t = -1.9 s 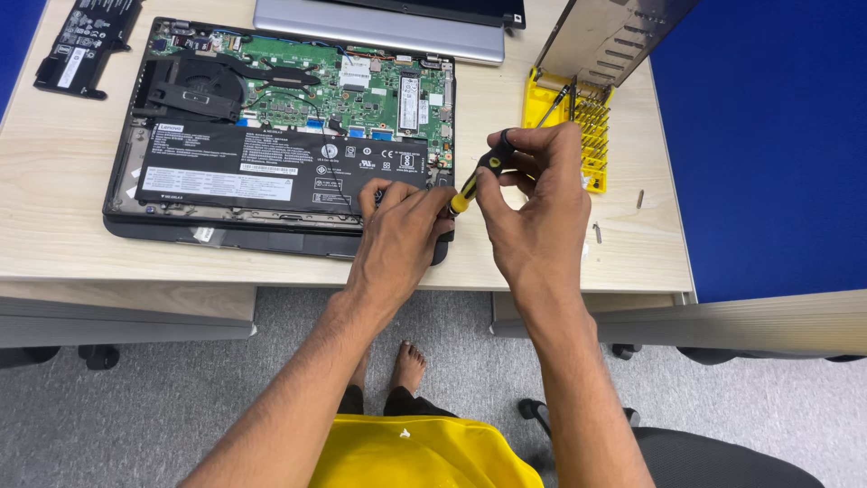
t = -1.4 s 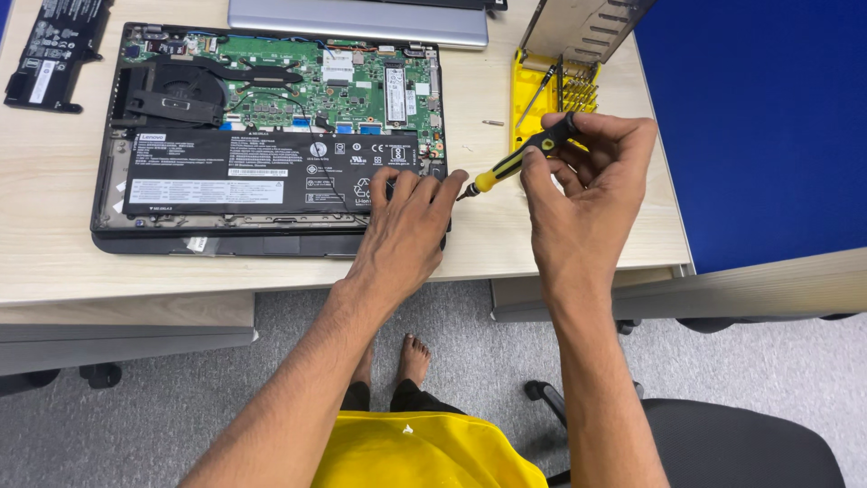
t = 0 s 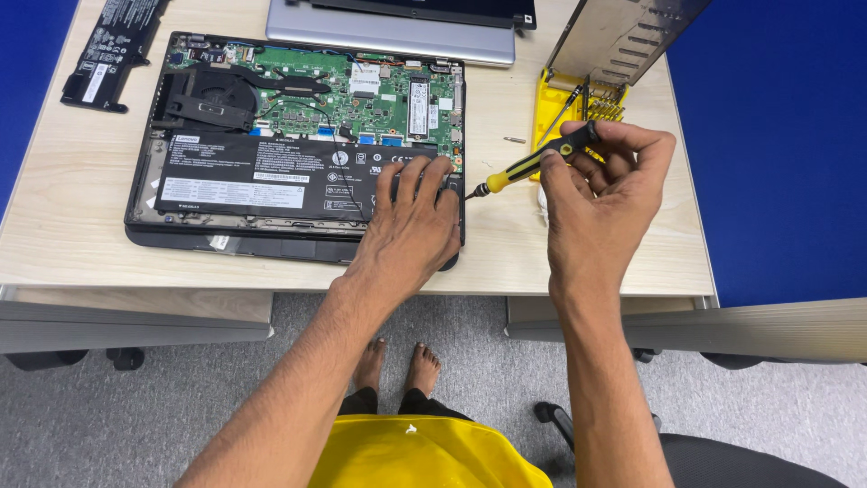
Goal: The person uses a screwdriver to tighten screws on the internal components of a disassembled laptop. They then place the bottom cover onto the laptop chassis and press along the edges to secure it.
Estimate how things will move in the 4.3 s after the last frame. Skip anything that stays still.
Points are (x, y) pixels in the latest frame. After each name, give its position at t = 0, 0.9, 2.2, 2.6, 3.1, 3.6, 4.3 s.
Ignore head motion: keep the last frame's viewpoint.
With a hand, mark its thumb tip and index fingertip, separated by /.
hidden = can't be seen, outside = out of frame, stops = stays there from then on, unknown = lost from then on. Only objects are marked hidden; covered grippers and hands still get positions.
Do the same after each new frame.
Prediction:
yellow and black screwdriver: (531, 164) (519, 175) (485, 174) (473, 170) (466, 176) (463, 171) (473, 168)
left hand: (449, 226)/(441, 213) (442, 218)/(435, 206) (424, 216)/(426, 207) (439, 213)/(446, 177) (470, 223)/(455, 189) (464, 216)/(457, 180) (447, 219)/(446, 200)
right hand: (548, 154)/(603, 133) (538, 165)/(592, 143) (489, 164)/(533, 136) (482, 166)/(518, 136) (471, 162)/(504, 138) (467, 166)/(504, 133) (457, 165)/(503, 133)

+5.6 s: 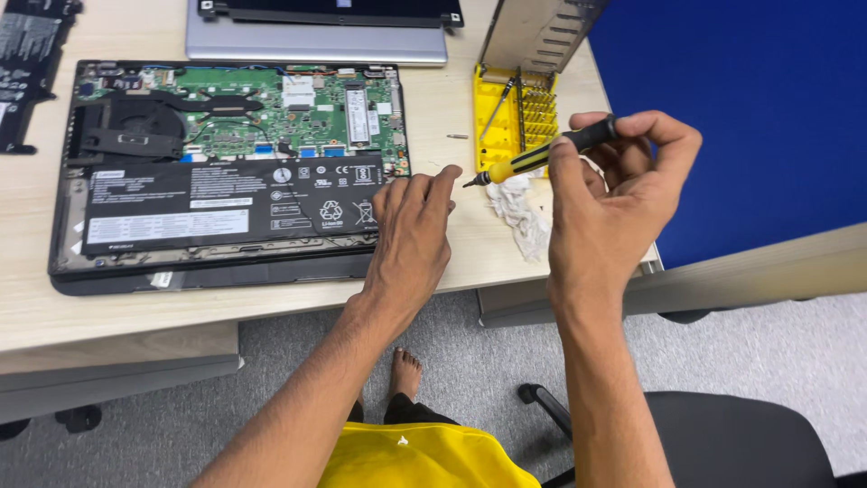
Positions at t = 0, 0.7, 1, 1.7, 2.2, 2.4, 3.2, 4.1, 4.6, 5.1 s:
yellow and black screwdriver: (538, 156) (594, 202) (587, 204) (592, 167) (579, 161) (579, 162) (601, 169) (592, 177) (610, 165) (571, 155)
tiny screw: hidden hidden hidden hidden hidden hidden hidden hidden (460, 171) (443, 165)
left hand: (438, 214)/(457, 171) (465, 208)/(480, 193) (474, 161)/(472, 159) (470, 171)/(471, 169) (464, 154)/(470, 155) (462, 149)/(469, 145) (463, 165)/(474, 154) (475, 178)/(466, 175) (461, 181)/(459, 166) (447, 177)/(442, 158)
right hand: (561, 143)/(626, 129) (615, 198)/(661, 197) (607, 200)/(648, 198) (613, 161)/(656, 159) (599, 156)/(643, 157) (601, 158)/(643, 157) (622, 166)/(665, 164) (611, 169)/(654, 160) (633, 156)/(680, 144) (602, 146)/(652, 133)

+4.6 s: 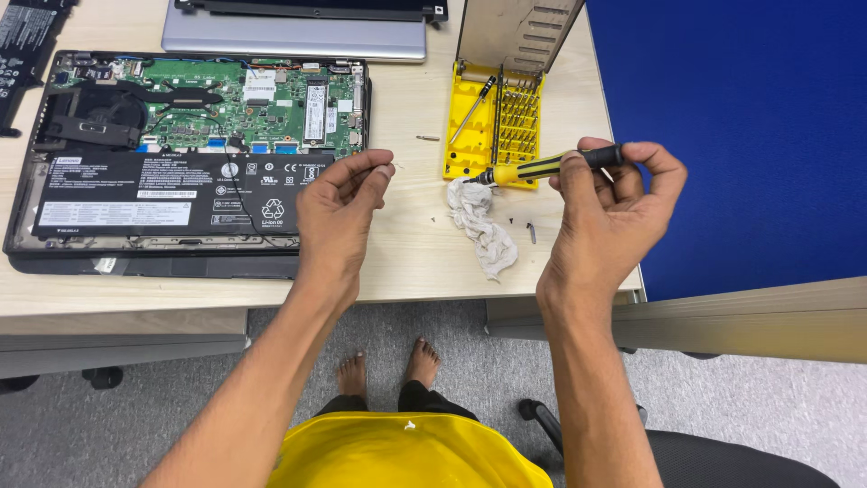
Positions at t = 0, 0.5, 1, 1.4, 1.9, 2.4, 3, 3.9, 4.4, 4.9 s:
yellow and black screwdriver: (545, 167) (482, 153) (401, 141) (392, 139) (381, 139) (374, 136) (386, 140) (398, 174) (387, 210) (374, 208)
tiny screw: (392, 164) (365, 157) (324, 164) (322, 164) (329, 169) (329, 167) (327, 164) (321, 201) hidden hidden
left hand: (390, 175)/(392, 159) (367, 170)/(367, 150) (323, 179)/(326, 157) (320, 180)/(322, 158) (324, 184)/(326, 163) (325, 182)/(325, 162) (325, 183)/(323, 160) (277, 168)/(281, 153) (286, 182)/(297, 168) (287, 188)/(299, 173)
right hand: (570, 158)/(626, 147) (512, 145)/(571, 132) (428, 130)/(485, 113) (417, 127)/(473, 113) (400, 125)/(452, 106) (390, 127)/(442, 105) (410, 127)/(460, 108) (420, 162)/(473, 146) (403, 198)/(447, 182) (389, 198)/(429, 179)

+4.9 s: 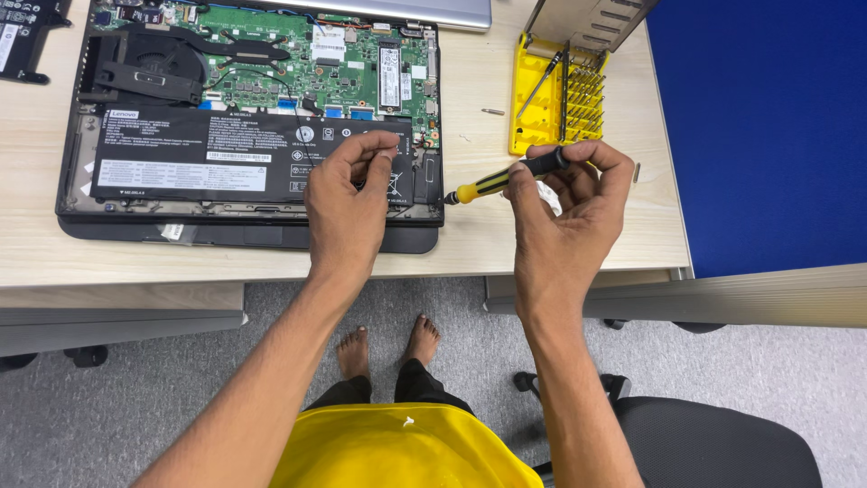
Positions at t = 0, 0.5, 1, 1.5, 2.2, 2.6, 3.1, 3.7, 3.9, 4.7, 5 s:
yellow and black screwdriver: (501, 179) (496, 177) (474, 165) (468, 163) (463, 163) (463, 165) (464, 162) (461, 161) (470, 168) (458, 166) (462, 172)
left hand: (386, 158)/(395, 143) (386, 159)/(396, 142) (380, 158)/(397, 139) (463, 208)/(455, 163) (447, 202)/(458, 163) (456, 207)/(461, 162) (457, 194)/(460, 169) (442, 192)/(457, 178) (444, 195)/(456, 166) (441, 200)/(448, 175) (452, 216)/(452, 173)
right hand: (516, 170)/(569, 152) (506, 170)/(560, 148) (474, 164)/(514, 129) (475, 157)/(505, 135) (466, 154)/(488, 146) (465, 147)/(495, 137) (464, 139)/(494, 136) (471, 152)/(496, 145) (472, 148)/(512, 153) (462, 157)/(490, 147) (457, 158)/(495, 154)

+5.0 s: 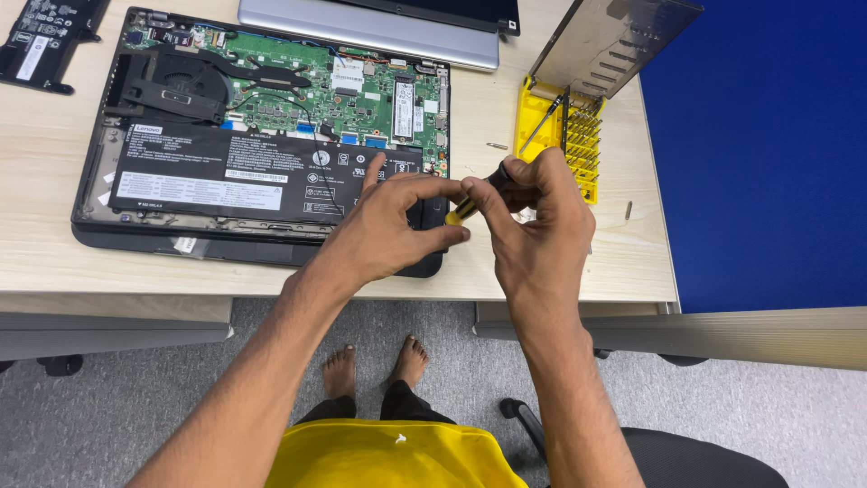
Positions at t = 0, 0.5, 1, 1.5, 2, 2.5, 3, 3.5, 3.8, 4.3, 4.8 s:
left hand: (461, 239)/(462, 197) (458, 234)/(464, 199) (459, 229)/(463, 203) (462, 238)/(460, 198) (464, 238)/(463, 197) (469, 238)/(468, 202) (453, 223)/(459, 218) (456, 223)/(459, 212) (463, 229)/(465, 211) (463, 228)/(462, 210) (456, 225)/(458, 201)
right hand: (472, 185)/(509, 183) (485, 178)/(519, 186) (480, 177)/(517, 185) (471, 182)/(502, 179) (482, 177)/(507, 182) (485, 179)/(510, 184) (470, 183)/(494, 185) (476, 178)/(495, 176) (481, 179)/(500, 188) (471, 188)/(484, 179) (464, 178)/(497, 178)

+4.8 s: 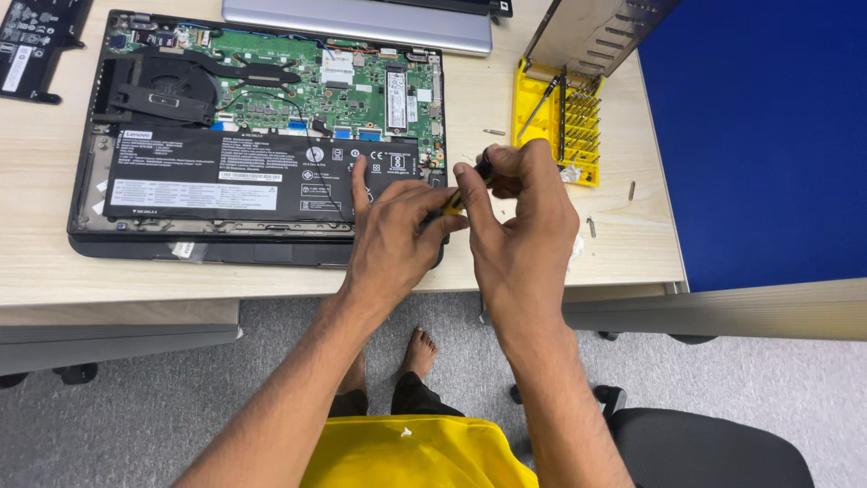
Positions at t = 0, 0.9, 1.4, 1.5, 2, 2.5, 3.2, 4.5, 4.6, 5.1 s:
yellow and black screwdriver: (463, 191) (473, 197) (463, 195) (463, 195) (463, 187) (471, 197) (580, 197) (548, 190) (543, 192) (531, 191)
left hand: (455, 220)/(458, 195) (472, 226)/(465, 199) (446, 222)/(457, 205) (449, 221)/(456, 205) (453, 211)/(457, 197) (455, 226)/(460, 208) (444, 218)/(431, 189) (438, 225)/(428, 195) stops
right hand: (460, 171)/(494, 171) (480, 177)/(503, 181) (465, 178)/(487, 180) (462, 176)/(486, 182) (469, 176)/(494, 166) (467, 184)/(494, 188) (609, 174)/(648, 173) (571, 168)/(606, 162) (567, 170)/(601, 165) (556, 164)/(588, 155)

